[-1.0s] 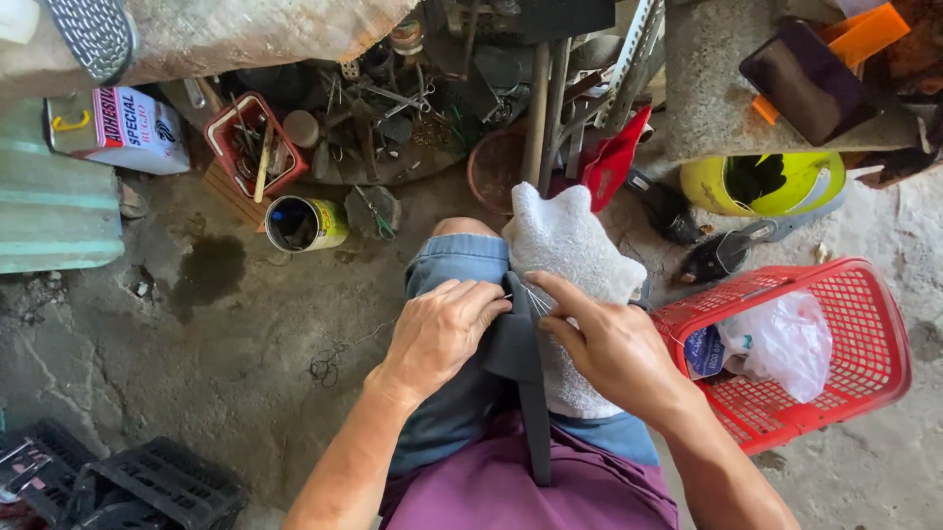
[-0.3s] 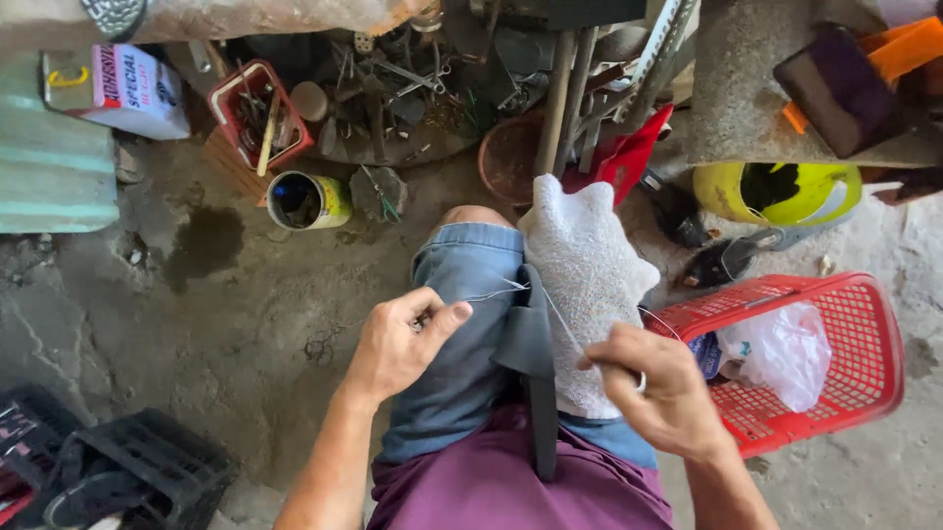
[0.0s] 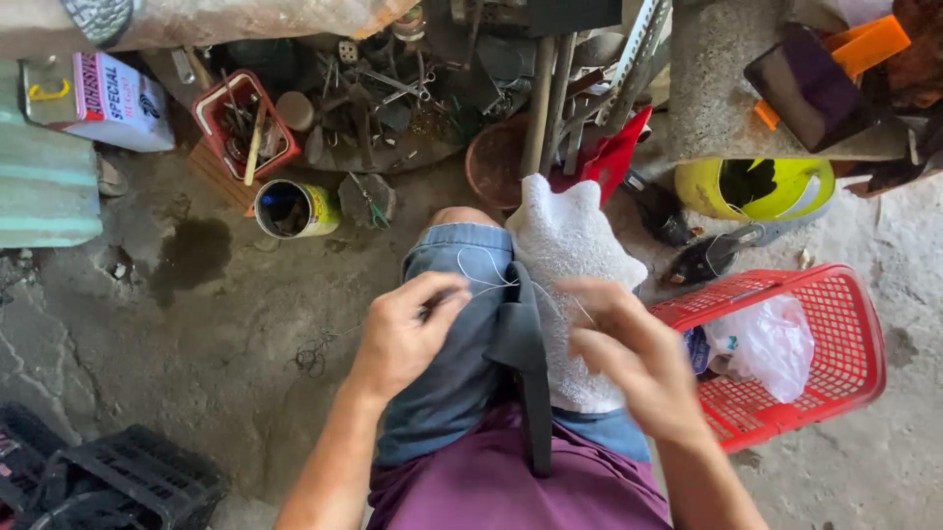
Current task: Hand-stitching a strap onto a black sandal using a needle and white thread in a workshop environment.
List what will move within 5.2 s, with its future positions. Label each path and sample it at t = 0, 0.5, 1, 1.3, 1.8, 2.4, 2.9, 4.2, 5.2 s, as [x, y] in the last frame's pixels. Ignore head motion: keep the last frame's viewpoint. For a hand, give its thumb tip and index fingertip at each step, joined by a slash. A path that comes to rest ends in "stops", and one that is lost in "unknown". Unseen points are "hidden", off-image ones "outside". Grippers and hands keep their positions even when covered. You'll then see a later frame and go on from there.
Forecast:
black slide sandal: [529, 364] [535, 370] [536, 373] [538, 375] [536, 375] [535, 376] [537, 371] [584, 384] [551, 363]
wooden-handled stitching awl: [435, 305] [468, 312] [501, 320] [447, 347] [172, 470] [494, 331] [512, 330] [579, 346] [542, 314]
white thread: [494, 281] [491, 296] [508, 289] [500, 321] [377, 352] [517, 301] [527, 289] [545, 294] [545, 294]
left hand: [465, 298]/[468, 291] [486, 337]/[461, 364] [502, 292]/[487, 288] [480, 339]/[466, 349] [154, 429]/[164, 456] [506, 323]/[508, 269] [496, 315]/[518, 307] [557, 375]/[578, 344] [513, 342]/[543, 310]
right hand: [576, 337]/[559, 304] [508, 332]/[540, 280] [527, 330]/[552, 284] [528, 334]/[555, 286] [626, 308]/[640, 330] [669, 318]/[657, 335] [673, 371]/[674, 394] [593, 386]/[613, 328] [537, 374]/[575, 310]

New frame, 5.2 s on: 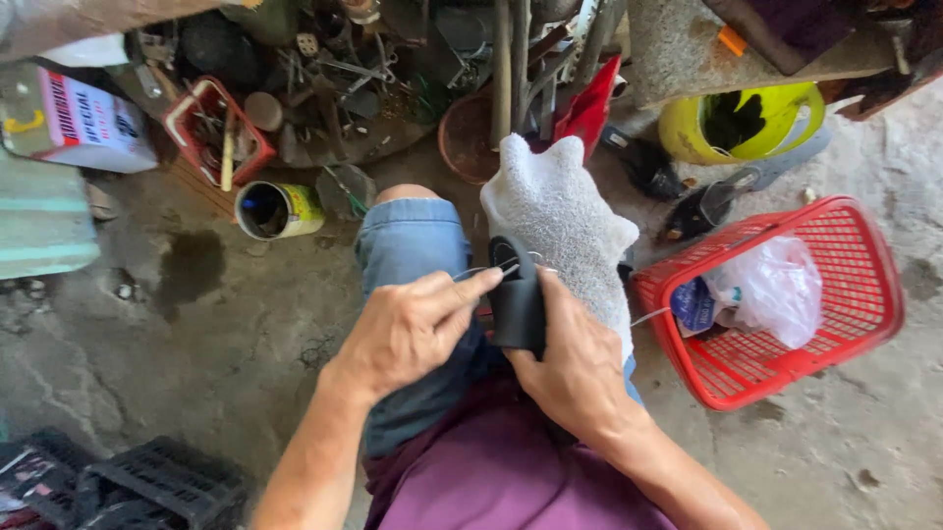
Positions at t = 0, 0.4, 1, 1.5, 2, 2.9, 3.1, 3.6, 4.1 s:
black slide sandal: [522, 327] [476, 314] [487, 314] [496, 333] [496, 330] [490, 324] [490, 324] [497, 329] [505, 328]
wooden-handled stitching awl: [498, 275] [464, 262] [462, 265] [460, 267] [462, 265] [348, 325] [388, 306] [447, 286] [453, 330]
white thread: [513, 262] [513, 262] [513, 262] [497, 260] [501, 268] [451, 275] [464, 265] [460, 262] [450, 288]
left hand: [472, 307]/[498, 271] [429, 287]/[464, 261] [445, 276]/[475, 254] [468, 283]/[473, 264] [465, 283]/[468, 261] [406, 333]/[356, 335] [433, 297]/[397, 315] [448, 281]/[456, 274] [447, 311]/[431, 340]
right hand: [506, 339]/[540, 270] [477, 340]/[496, 262] [480, 344]/[498, 262] [514, 262]/[509, 248] [530, 292]/[519, 286] [526, 277]/[507, 259] [535, 304]/[517, 307] [471, 322]/[511, 238] [480, 319]/[509, 271]

